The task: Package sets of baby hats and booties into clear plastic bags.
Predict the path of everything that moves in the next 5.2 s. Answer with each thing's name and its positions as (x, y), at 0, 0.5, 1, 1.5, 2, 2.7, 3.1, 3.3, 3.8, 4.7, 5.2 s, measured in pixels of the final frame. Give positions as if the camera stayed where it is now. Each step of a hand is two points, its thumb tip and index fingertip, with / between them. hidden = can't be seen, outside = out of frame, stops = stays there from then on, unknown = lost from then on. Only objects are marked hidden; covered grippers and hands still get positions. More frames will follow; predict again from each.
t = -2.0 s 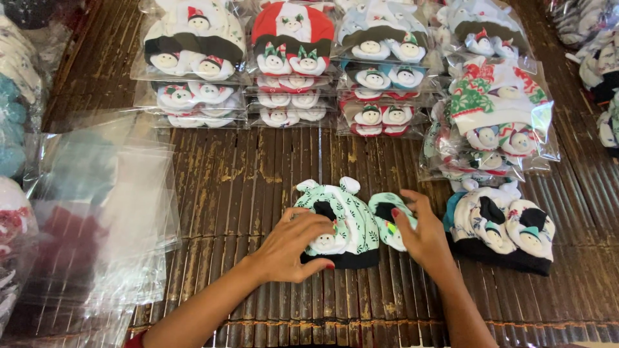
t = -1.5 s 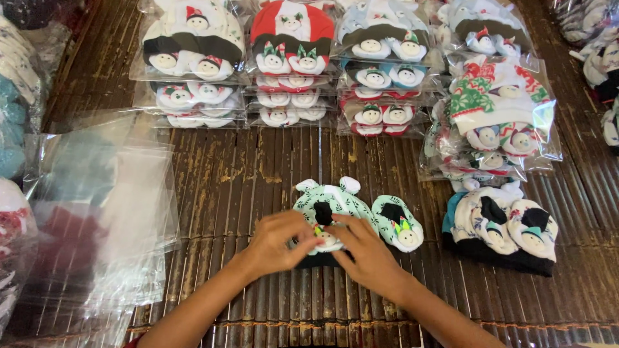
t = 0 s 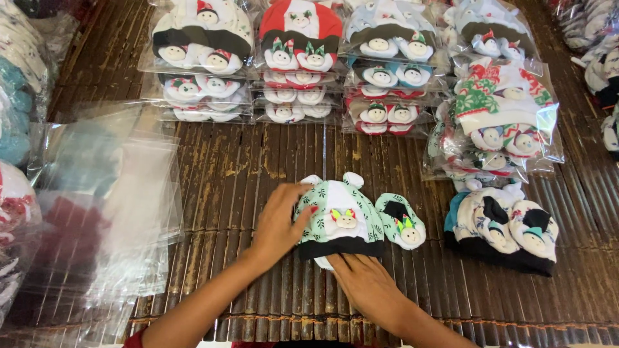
mint green leaf-print baby hat: (339, 218) (340, 218) (340, 193) (340, 192) (337, 189) (336, 185) stops
mint green baby bootie: (325, 262) (330, 260) (331, 233) (331, 229) (333, 226) (319, 228) (315, 229) (314, 230) (328, 235) stops
mint green baby bootie: (400, 221) (400, 221) (400, 221) (400, 221) (400, 221) (400, 221) (400, 221) (400, 221) (400, 221) (388, 214) (357, 215)
left hand: (310, 208)/(310, 185) (316, 216)/(304, 178) (318, 192)/(308, 155) (335, 163)/(328, 155) (334, 157)/(321, 150) (327, 155)/(319, 151) (328, 156)/(321, 151) (329, 156)/(323, 150) (330, 154)/(324, 133) (334, 208)/(336, 205) (339, 209)/(340, 207)
right hand: (335, 275)/(331, 255) (333, 274)/(339, 252) (334, 242)/(340, 223) (338, 242)/(333, 220) (338, 237)/(343, 224) (332, 248)/(331, 241) (331, 250)/(331, 241) (332, 256)/(330, 248) (348, 251)/(345, 235) (388, 230)/(393, 206) (353, 241)/(341, 225)

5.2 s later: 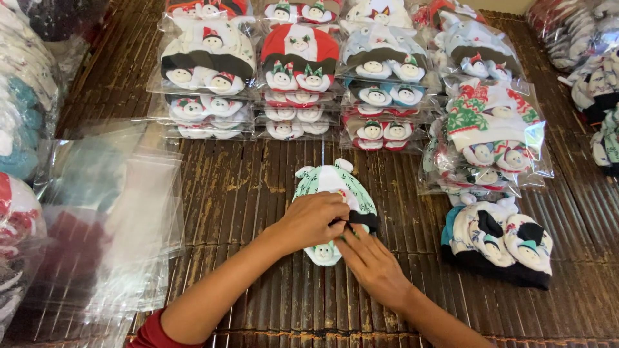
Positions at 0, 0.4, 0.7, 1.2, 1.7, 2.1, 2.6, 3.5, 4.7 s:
mint green baby bootie: (356, 230) (354, 246) (360, 245) (360, 245) (360, 245) (350, 246) (353, 242) (353, 248) (357, 246)
clear plastic bag: hidden hidden hidden hidden hidden hidden hidden (116, 224) (111, 208)
left hand: (338, 223)/(339, 222) (334, 232)/(338, 225) (334, 237)/(344, 228) (328, 229)/(335, 231) (320, 236)/(343, 235) (326, 238)/(344, 230) (333, 238)/(346, 227) (331, 228)/(333, 220) (142, 238)/(138, 234)
right hand: (351, 256)/(340, 239) (350, 265)/(354, 238) (378, 238)/(375, 223) (376, 235)/(371, 223) (369, 241)/(363, 229) (351, 259)/(347, 246) (354, 257)/(350, 249) (356, 244)/(352, 215) (361, 237)/(360, 224)

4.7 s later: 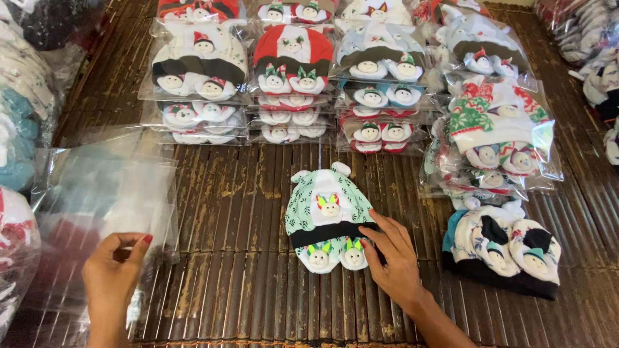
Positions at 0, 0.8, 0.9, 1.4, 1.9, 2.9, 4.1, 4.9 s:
mint green leaf-print baby hat: (328, 206) (328, 206) (328, 206) (328, 206) (328, 206) (358, 272) (352, 270) (342, 256)
mint green baby bootie: (318, 255) (318, 255) (318, 255) (318, 255) (318, 255) (376, 337) (362, 326) (352, 321)
mint green baby bootie: (353, 253) (353, 253) (353, 253) (353, 253) (355, 256) (410, 312) hidden hidden
clear plastic bag: (111, 217) (289, 221) (299, 205) (312, 189) (306, 184) (307, 190) (295, 201) (299, 207)
left hand: (144, 245)/(140, 242) (332, 232)/(325, 214) (349, 291)/(337, 226) (305, 216)/(304, 216) (320, 218)/(318, 216) (318, 235)/(332, 220) (331, 226)/(344, 213) (345, 239)/(352, 221)
right hand: (362, 244)/(361, 230) (335, 245)/(329, 248) (347, 234)/(340, 234) (386, 201)/(365, 202) (340, 219)/(354, 213) (375, 274)/(370, 237) (331, 267)/(333, 236) (348, 275)/(338, 266)

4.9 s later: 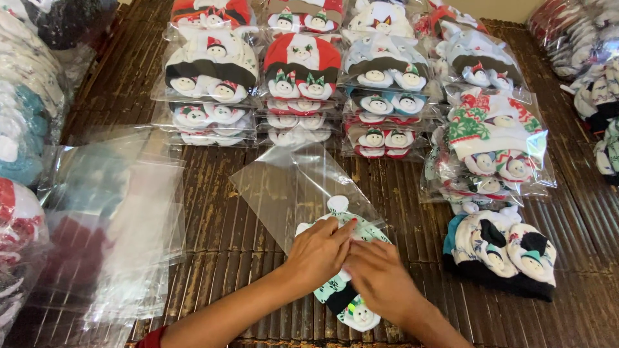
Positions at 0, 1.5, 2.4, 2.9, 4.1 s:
mint green leaf-print baby hat: (346, 253) (339, 225) (333, 216) (332, 216) (339, 227)
mint green baby bootie: (359, 312) (340, 282) (338, 273) (340, 273) (322, 275)
mint green baby bootie: hidden (363, 266) (365, 259) (364, 252) (355, 280)
clear plastic bag: (305, 205) (323, 209) (325, 208) (321, 206) (339, 213)
left hand: (348, 238)/(354, 221) (319, 282)/(344, 235) (339, 244)/(349, 222) (345, 246)/(354, 228) (308, 286)/(313, 273)
right hand: (350, 274)/(339, 265) (380, 256)/(385, 216) (369, 263)/(378, 248) (372, 246)/(386, 238) (378, 280)/(367, 251)

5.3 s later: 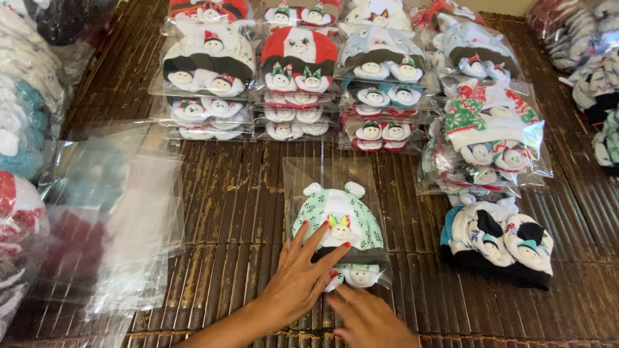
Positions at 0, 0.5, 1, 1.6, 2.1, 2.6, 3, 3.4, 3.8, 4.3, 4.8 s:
mint green leaf-print baby hat: (338, 225) (342, 227) (337, 205) (333, 188) (333, 188) (333, 188) (333, 187) (335, 187) (342, 183) (340, 189) (337, 188)
mint green baby bootie: (332, 279) (329, 284) hidden hidden (321, 229) (321, 229) (319, 227) (319, 228) (325, 212) (324, 226) (322, 226)
mint green baby bootie: (362, 275) (362, 275) (362, 275) (362, 275) (362, 275) (362, 275) (355, 226) (356, 229) (366, 212) (361, 228) (358, 227)
clear plastic bag: (335, 222) (338, 227) (337, 223) (335, 215) (336, 214) (335, 216) (335, 215) (337, 215) (343, 195) (342, 198) (337, 197)
left hand: (332, 274)/(348, 249) (336, 277)/(339, 230) (325, 268)/(349, 242) (317, 267)/(343, 237) (326, 300)/(325, 252) (287, 244)/(286, 249) (289, 244)/(288, 247) (293, 248)/(295, 245) (288, 226)/(294, 223) (293, 248)/(296, 236) (297, 208)/(287, 201)
right hand: (336, 336)/(333, 303) (327, 300)/(332, 274) (324, 265)/(321, 230) (317, 253)/(321, 211) (348, 297)/(343, 254) (395, 233)/(390, 242) (389, 236)/(389, 243) (385, 240)/(383, 248) (402, 224)/(401, 223) (394, 242)/(388, 237) (383, 217)/(388, 206)

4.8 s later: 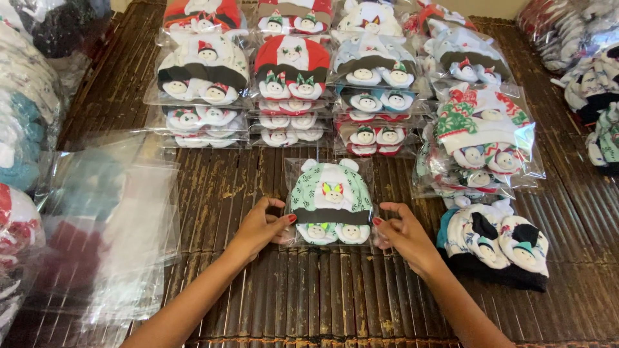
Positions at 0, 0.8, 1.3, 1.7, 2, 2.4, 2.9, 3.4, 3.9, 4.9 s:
mint green leaf-print baby hat: (331, 193) (342, 188) (498, 96) stops
mint green baby bootie: (316, 232) (328, 235) (470, 155) (492, 134) stops
mint green baby bootie: (352, 232) (364, 234) (514, 155) (530, 136) stops
clear plastic bag: (331, 203) (342, 200) (500, 106) stops
white floral hat with black brim: (496, 246) (496, 246) (496, 246) (496, 246) (496, 246) (500, 242) (445, 210) (340, 242) (334, 224) (338, 227)
white floral baby bootie: (485, 240) (485, 240) (485, 240) (485, 240) (485, 240) (478, 229) (403, 238) (325, 248) (322, 231) (322, 231)
white floral baby bootie: (523, 244) (523, 244) (523, 244) (523, 244) (523, 244) (531, 237) (445, 238) (360, 239) (357, 225) (397, 204)
left hand: (292, 215)/(281, 208) (307, 225)/(301, 209) (435, 142)/(437, 137) (456, 134)/(465, 116) (455, 142)/(445, 114) (363, 207)/(368, 202) (319, 229)/(327, 236) (312, 226)/(307, 209) (296, 210)/(292, 179) (305, 228)/(304, 200)
right hand: (377, 221)/(382, 210) (386, 220)/(384, 202) (551, 136)/(562, 120) (557, 135)/(551, 117) (561, 156)/(560, 142) (480, 272)/(466, 231) (467, 234)/(467, 212) (378, 222)/(377, 215) (359, 213)/(364, 201) (370, 213)/(368, 204)

